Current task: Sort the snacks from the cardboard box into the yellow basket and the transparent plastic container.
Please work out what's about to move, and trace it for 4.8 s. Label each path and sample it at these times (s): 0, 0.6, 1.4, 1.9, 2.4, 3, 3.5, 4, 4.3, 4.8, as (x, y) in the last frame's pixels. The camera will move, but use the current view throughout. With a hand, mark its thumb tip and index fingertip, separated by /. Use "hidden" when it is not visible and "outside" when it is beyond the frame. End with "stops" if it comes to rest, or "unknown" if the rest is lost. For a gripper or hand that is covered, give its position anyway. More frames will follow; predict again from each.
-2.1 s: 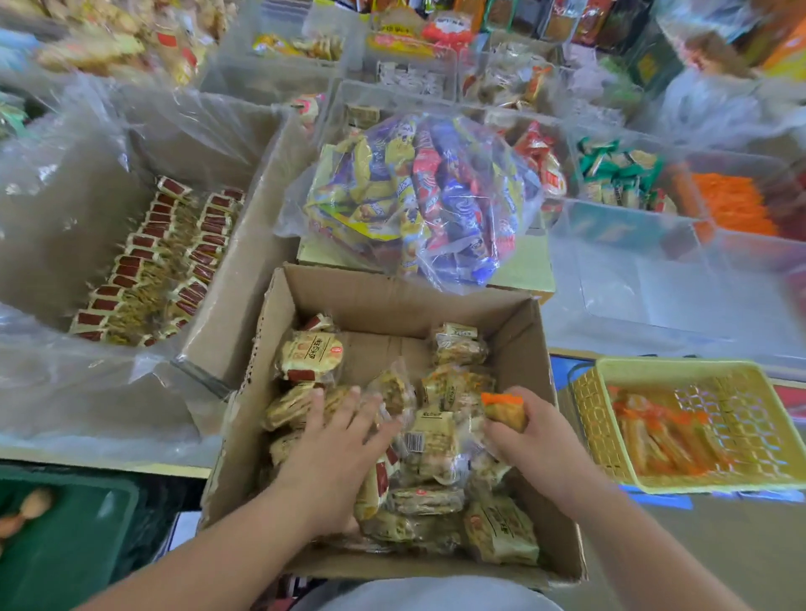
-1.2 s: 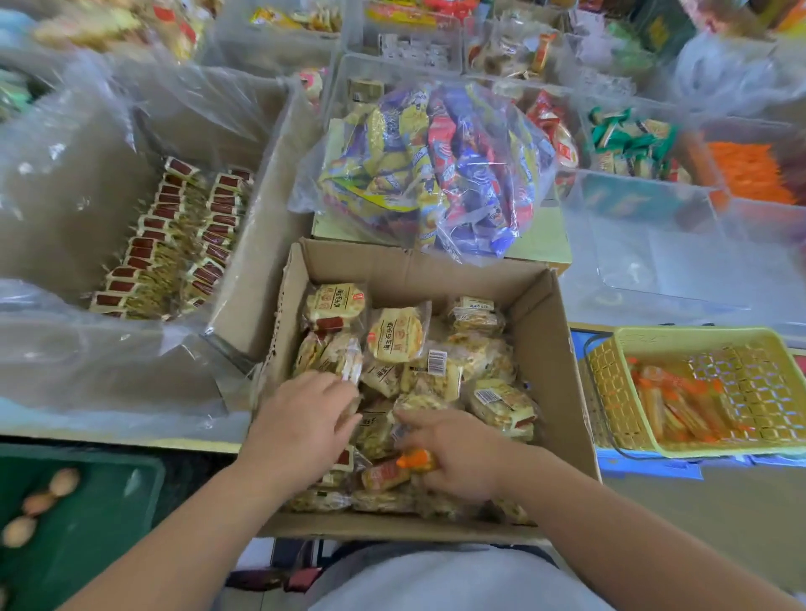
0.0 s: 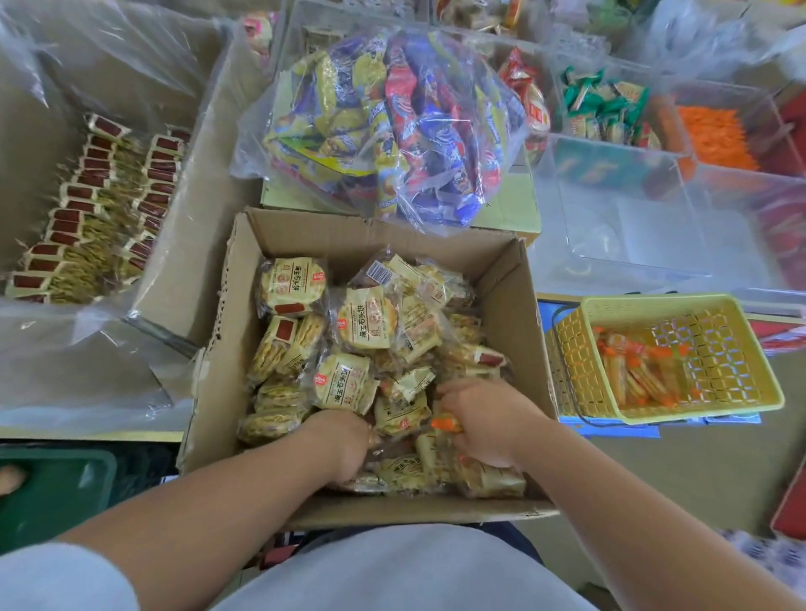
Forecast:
orange-ended snack packets: (446, 422) (459, 404) (467, 456) (455, 455) (453, 383) (482, 453) (457, 447) (450, 457) (459, 457) (469, 474)
orange-ended snack packets: hidden (398, 453) (342, 369) (404, 450) (447, 452) (379, 435) (397, 438) (412, 440) (401, 447) (408, 451)
left hand: (345, 448)/(349, 442) (403, 450)/(400, 445) (347, 350)/(361, 351) (409, 448)/(396, 447) (451, 453)/(434, 446) (397, 432)/(386, 422) (398, 448)/(413, 436) (394, 449)/(425, 405) (391, 464)/(415, 415) (386, 476)/(425, 431)
right hand: (456, 431)/(441, 415) (461, 412)/(448, 379) (428, 419)/(427, 420) (420, 430)/(422, 437) (448, 391)/(430, 367) (467, 449)/(480, 463) (452, 457)/(459, 456) (461, 474)/(468, 478) (439, 464)/(463, 464) (443, 484)/(454, 460)

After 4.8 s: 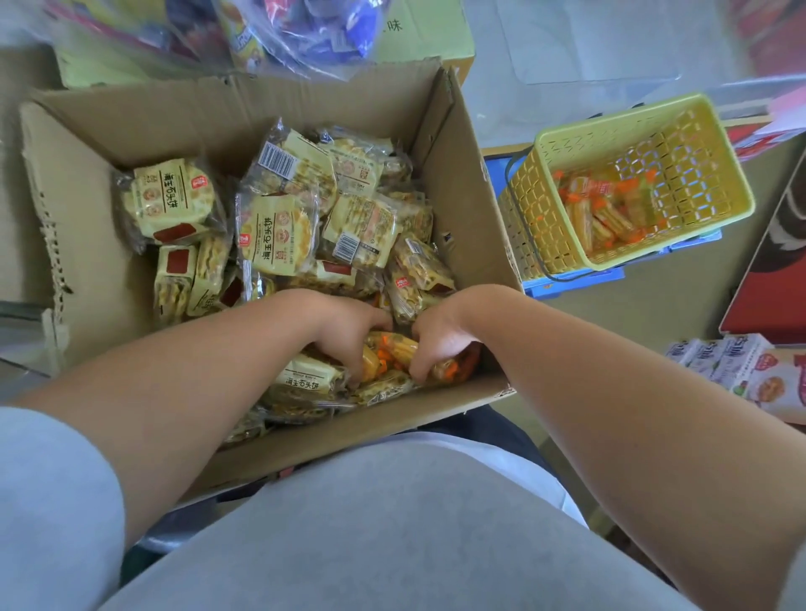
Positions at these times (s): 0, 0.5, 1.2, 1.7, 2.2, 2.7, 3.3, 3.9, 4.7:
orange-ended snack packets: (441, 363) (445, 346) (671, 178) (634, 159) (651, 184) (637, 193) stops
orange-ended snack packets: (378, 355) (385, 340) (422, 276) (487, 245) (582, 176) (600, 200) (579, 199) stops
pair of beige cracker packets: hidden hidden hidden hidden hidden hidden hidden (395, 233) (465, 234)
left hand: (354, 388)/(389, 332) (376, 378)/(405, 322) (485, 341)/(459, 227) (584, 268)/(523, 200) (637, 191)/(603, 146) (632, 195)/(611, 165) (385, 350)/(362, 314) (364, 381)/(340, 336) (390, 348)/(396, 332)
right hand: (414, 381)/(424, 353) (461, 370)/(427, 315) (679, 211)/(656, 131) (641, 190)/(634, 120) (666, 197)/(637, 149) (653, 206)/(620, 189) (474, 288)/(444, 248) (389, 342)/(389, 261) (477, 238)/(449, 156)

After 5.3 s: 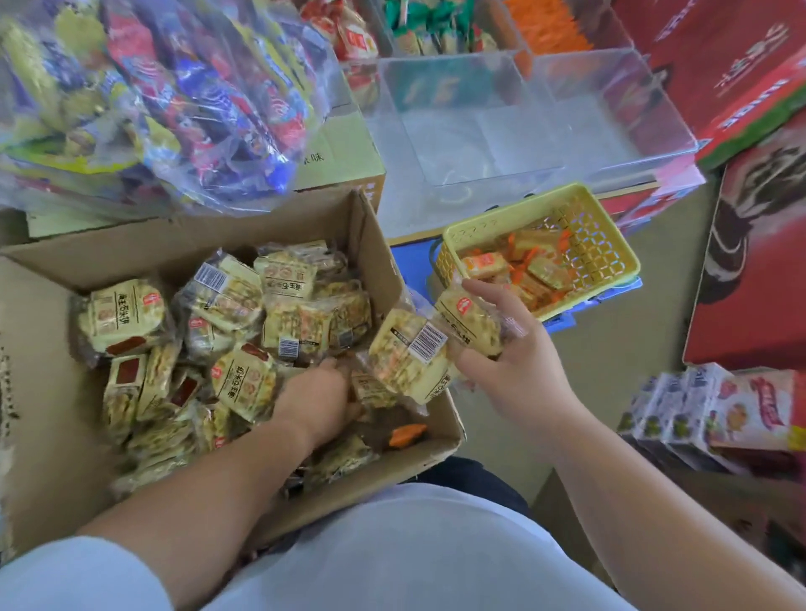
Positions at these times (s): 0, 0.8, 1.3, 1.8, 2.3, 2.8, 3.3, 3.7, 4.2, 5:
orange-ended snack packets: (407, 436) (407, 436) (396, 422) (398, 410) (113, 418) (94, 454) (107, 431) (148, 401) (76, 458) (85, 438)
pair of beige cracker packets: (435, 338) (406, 349) (430, 340) (430, 333) (348, 389) (374, 433) stops
left hand: (359, 400)/(343, 373) (336, 400)/(340, 408) (376, 423)/(375, 393) (397, 444)/(394, 419) (172, 406)/(150, 386) (153, 444)/(127, 432) (159, 425)/(130, 403) (193, 401)/(176, 383) (135, 450)/(107, 437) (118, 432)/(108, 406)
right hand: (462, 353)/(460, 286) (419, 361)/(430, 300) (445, 353)/(462, 298) (447, 347)/(465, 288) (358, 405)/(325, 367) (274, 336)/(311, 266) (315, 411)/(297, 368) (284, 377)/(321, 392) (290, 383)/(317, 369) (295, 409)/(250, 353)

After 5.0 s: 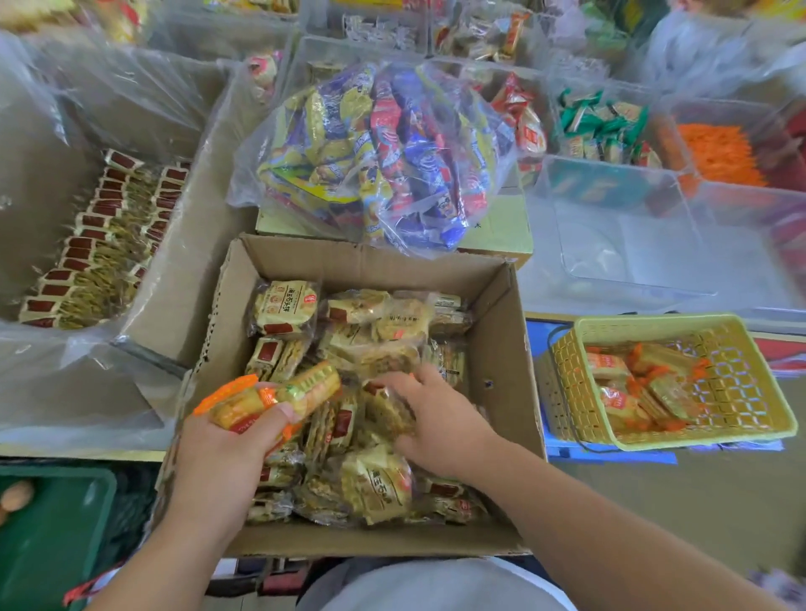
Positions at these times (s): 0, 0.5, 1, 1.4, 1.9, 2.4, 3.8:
orange-ended snack packets: (268, 399) (445, 365) (655, 387) (667, 393) (628, 406) stops
single orange-ended snack packet: hidden (623, 374) (688, 410) (692, 404) hidden hidden hidden
left hand: (286, 403)/(278, 379) (463, 373)/(459, 359) (679, 405)/(690, 382) (685, 415)/(685, 398) (676, 418)/(621, 345) (274, 444)/(219, 411) (234, 472)/(183, 414)
right hand: (395, 440)/(376, 374) (601, 380)/(644, 305) (697, 421)/(672, 405) (698, 411)/(701, 411) (674, 393)/(655, 375) (445, 434)/(436, 397) (338, 441)/(326, 418)

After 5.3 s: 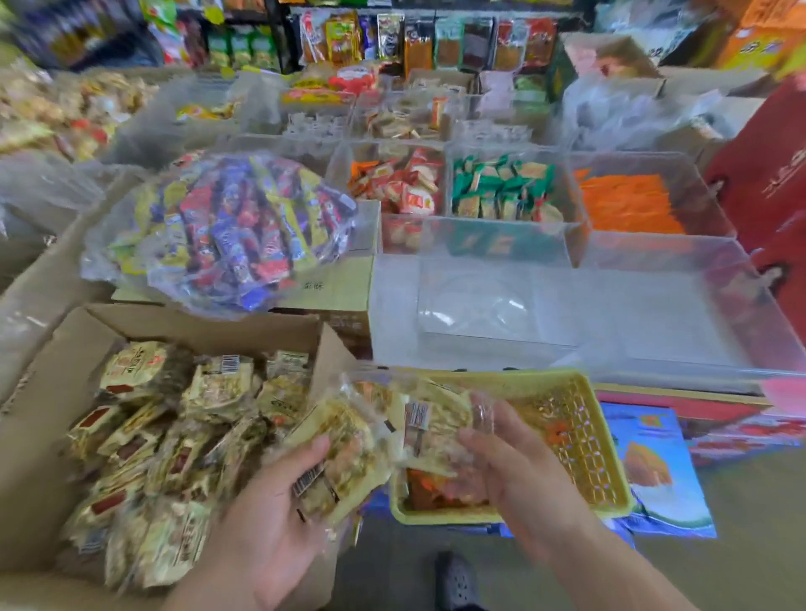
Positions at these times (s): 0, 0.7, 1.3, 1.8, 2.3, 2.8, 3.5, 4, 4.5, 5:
beige cracker packet: (438, 426) (462, 441) (430, 372) (493, 298) (468, 286) (440, 337) (454, 332) stops
beige cracker packet: (338, 464) (355, 466) (371, 420) (398, 350) (404, 342) (404, 351) (414, 341) (442, 326) (448, 315) (464, 314)
beige cracker packet: (374, 406) (412, 417) (356, 365) (385, 309) (390, 308) (387, 319) (394, 303) (399, 296) (400, 320) (424, 316)
left hand: (329, 447)/(351, 430) (358, 446)/(367, 430) (372, 402)/(342, 345) (399, 324)/(360, 317) (404, 329)/(385, 318) (403, 335)/(379, 331) (411, 329)/(393, 318) (405, 308)/(393, 302) (398, 327)/(408, 319) (435, 321)/(426, 309)
right hand: (451, 435)/(455, 392) (442, 455)/(437, 424) (411, 388)/(419, 334) (509, 298)/(498, 283) (483, 281)/(473, 282) (442, 334)/(435, 337) (444, 300)/(434, 303) (459, 324)/(469, 318) (471, 333)/(460, 301) (456, 351)/(448, 288)

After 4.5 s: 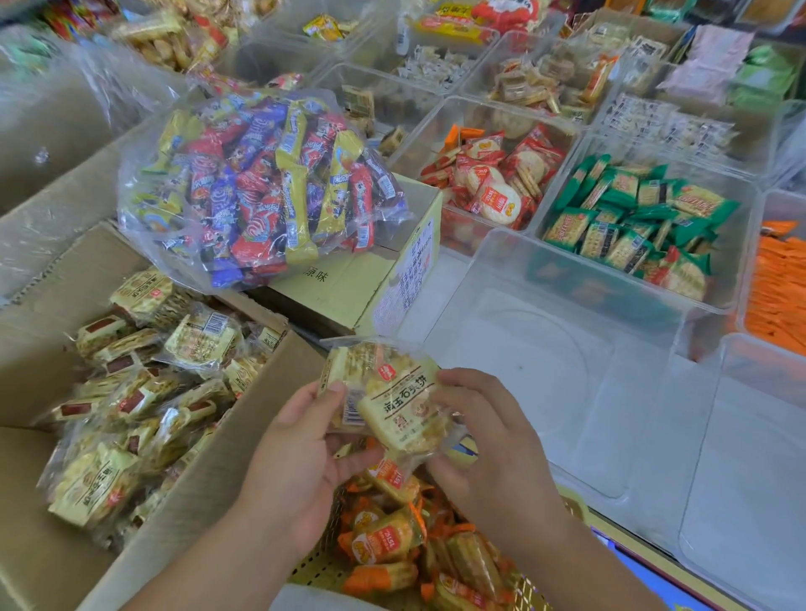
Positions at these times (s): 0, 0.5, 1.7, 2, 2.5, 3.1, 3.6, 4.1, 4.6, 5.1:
beige cracker packet: (405, 403) (429, 409) (449, 380) (453, 379) hidden hidden (473, 382) stops
beige cracker packet: (350, 378) (372, 390) (363, 390) (362, 380) (422, 404) (478, 365) (510, 334) (461, 376) (461, 372) hidden
left hand: (343, 386)/(360, 380) (378, 407)/(385, 379) (350, 406)/(359, 386) (358, 408)/(357, 370) (375, 433)/(417, 367) (476, 400)/(462, 364) (444, 402)/(404, 338) (451, 420)/(422, 349) (454, 413)/(423, 343) (204, 442)/(189, 387)
right hand: (422, 443)/(428, 392) (387, 459)/(428, 361) (466, 392)/(460, 379) (457, 395)/(459, 368) (447, 404)/(445, 368) (471, 373)/(494, 333) (497, 342)/(509, 329) (464, 371)/(463, 357) (450, 377)/(460, 349) (378, 349)/(406, 319)

